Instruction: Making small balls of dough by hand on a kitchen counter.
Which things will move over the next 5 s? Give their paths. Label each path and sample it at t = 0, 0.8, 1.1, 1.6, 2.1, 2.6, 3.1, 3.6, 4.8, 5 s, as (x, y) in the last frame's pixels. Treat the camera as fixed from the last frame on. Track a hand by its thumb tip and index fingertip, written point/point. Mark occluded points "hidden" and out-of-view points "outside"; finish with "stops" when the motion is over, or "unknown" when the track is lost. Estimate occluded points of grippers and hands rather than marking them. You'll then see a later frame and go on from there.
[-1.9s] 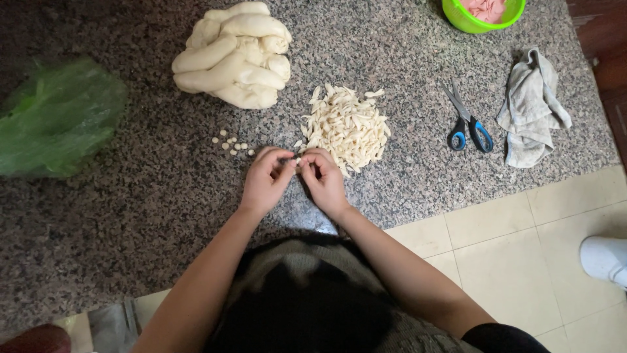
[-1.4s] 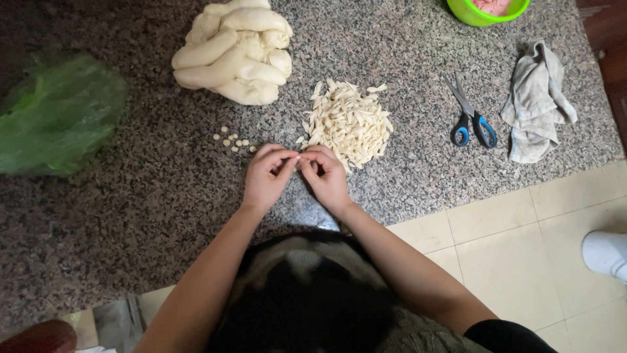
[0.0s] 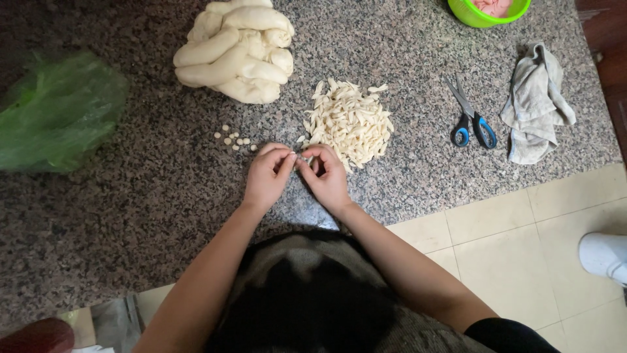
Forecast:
small dough piece: hidden hidden hidden hidden hidden hidden hidden (366, 127) (309, 160) (308, 165)
left hand: (291, 154)/(293, 157) (215, 144)/(221, 156) (201, 132)/(225, 150) (227, 119)/(229, 119) (239, 152)/(233, 135) (259, 178)/(262, 167) (259, 169)/(263, 161) (265, 175)/(267, 165) (307, 168)/(300, 155) (298, 165)/(299, 159)
right hand: (297, 160)/(303, 155) (301, 161)/(302, 156) (301, 162)/(301, 158) (301, 162)/(300, 159) (302, 168)/(301, 151) (348, 139)/(346, 126) (360, 137)/(366, 121) (365, 128)/(370, 128) (319, 163)/(307, 155) (315, 168)/(311, 160)

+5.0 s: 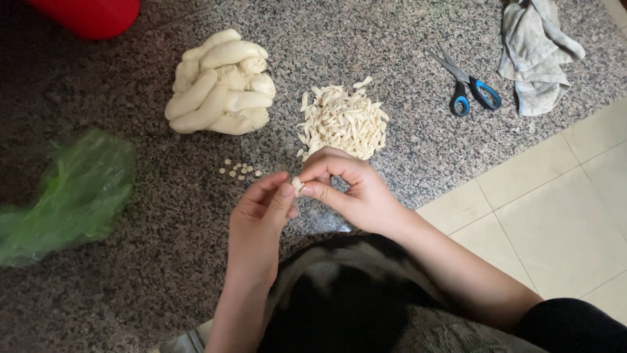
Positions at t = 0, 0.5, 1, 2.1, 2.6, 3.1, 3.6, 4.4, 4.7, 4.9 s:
small dough piece: (297, 185) (300, 183) (295, 182) (299, 189) (301, 199) (298, 189) stops
left hand: (289, 187)/(290, 179) (289, 186)/(301, 186) (296, 196)/(294, 179) (286, 195)/(285, 177) (290, 203)/(287, 179) (282, 191)/(303, 187) (292, 197)/(294, 187) (302, 204)/(292, 183) (298, 201)/(290, 182) (294, 199)/(290, 184)
right hand: (302, 188)/(296, 182) (299, 189)/(304, 188) (315, 184)/(303, 184) (311, 191)/(307, 187) (309, 198)/(302, 183) (306, 192)/(302, 189) (307, 191)/(298, 186) (305, 193)/(296, 188) stops

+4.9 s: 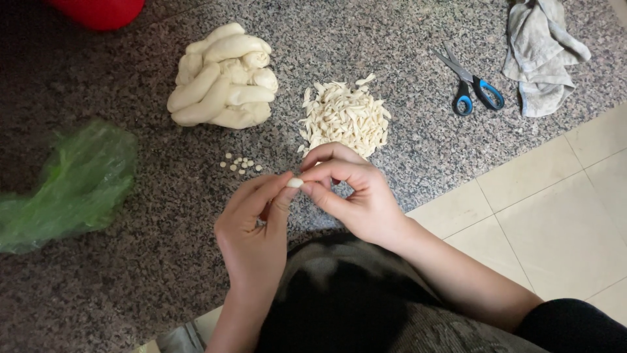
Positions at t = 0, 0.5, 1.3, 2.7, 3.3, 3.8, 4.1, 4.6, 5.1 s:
small dough piece: (295, 182) (297, 181) (289, 183) (298, 196) (269, 182) (246, 171) stops
larger dough piece: hidden hidden hidden hidden hidden hidden hidden (359, 108) (305, 164)
left hand: (293, 192)/(290, 177) (293, 197)/(303, 179) (295, 195)/(309, 189) (287, 198)/(300, 196) (214, 174)/(257, 160) (254, 184)/(270, 172) (258, 186)/(274, 172) (269, 182)/(285, 169) (297, 176)/(298, 165)
right hand: (306, 189)/(298, 185) (305, 189)/(306, 179) (315, 183)/(309, 177) (296, 209)/(290, 196) (293, 195)/(290, 166) (355, 126)/(357, 112) (340, 127)/(357, 104) (361, 112)/(360, 111) (309, 165)/(296, 152)

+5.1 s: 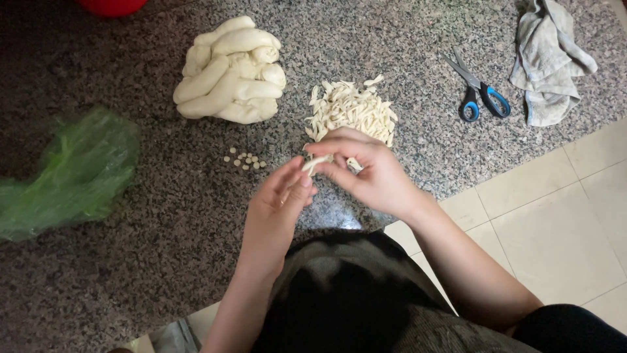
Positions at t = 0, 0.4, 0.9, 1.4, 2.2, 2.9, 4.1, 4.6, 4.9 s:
larger dough piece: (315, 163) (310, 175) (305, 166) (292, 173) (296, 174) (295, 177) (296, 175) (291, 181) (295, 185)
left hand: (307, 175)/(307, 163) (293, 176)/(304, 177) (287, 173)/(298, 173) (289, 182)/(285, 168) (301, 187)/(291, 170) (307, 190)/(295, 173) (297, 183)/(295, 178) (282, 182)/(283, 168) (285, 179)/(292, 174)
right hand: (319, 165)/(307, 150) (309, 185)/(297, 167) (327, 157)/(323, 152) (377, 106)/(371, 90) (316, 167)/(304, 159) (304, 173)/(294, 179) (303, 182)/(302, 187) (303, 185)/(297, 184) (298, 191)/(290, 184)

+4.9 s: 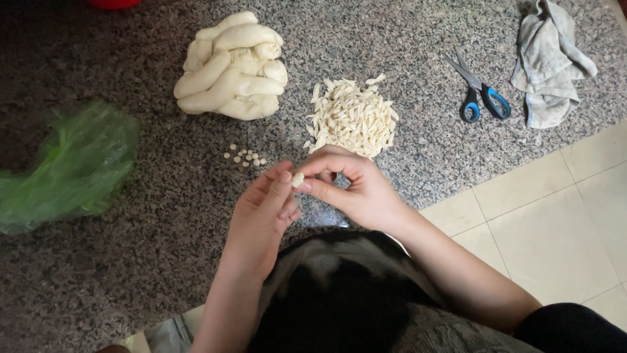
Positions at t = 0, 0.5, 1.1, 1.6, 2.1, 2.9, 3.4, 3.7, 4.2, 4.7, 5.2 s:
left hand: (287, 174)/(294, 169) (292, 180)/(292, 172) (292, 180)/(301, 171) (296, 178)/(301, 171) (290, 182)/(286, 175) (295, 180)/(291, 168) (295, 186)/(290, 174) (292, 178)/(299, 180) (300, 179)/(299, 161) (301, 180)/(311, 173) (292, 183)/(314, 186)
right hand: (301, 185)/(293, 178) (307, 179)/(291, 167) (306, 189)/(297, 182) (308, 174)/(299, 169) (309, 177)/(297, 177) (309, 172)/(297, 173) (315, 188)/(305, 186) (312, 185)/(306, 184) (312, 176)/(303, 182) (314, 184)/(308, 179) (305, 181)/(311, 174)

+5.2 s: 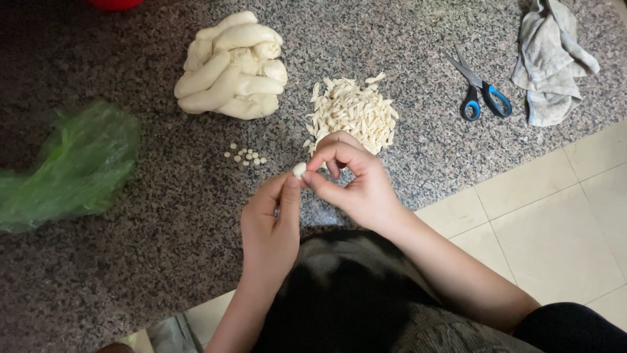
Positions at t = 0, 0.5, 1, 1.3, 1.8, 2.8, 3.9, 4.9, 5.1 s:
larger dough piece: (300, 170) (293, 172) (280, 170) (294, 174) (297, 172) (301, 176) (254, 169) (263, 149) (263, 149)
left hand: (289, 181)/(311, 184) (292, 178)/(305, 179) (283, 176)/(299, 173) (297, 183)/(308, 180) (299, 181)/(319, 188) (295, 182)/(306, 178) (248, 167)/(264, 180) (250, 175)/(253, 165) (253, 176)/(254, 165)
right hand: (302, 179)/(308, 172) (304, 176)/(304, 179) (305, 174)/(299, 167) (304, 174)/(297, 164) (305, 178)/(293, 163) (308, 177)/(287, 169) (306, 177)/(298, 162) (367, 106)/(369, 106) (365, 110)/(379, 95)

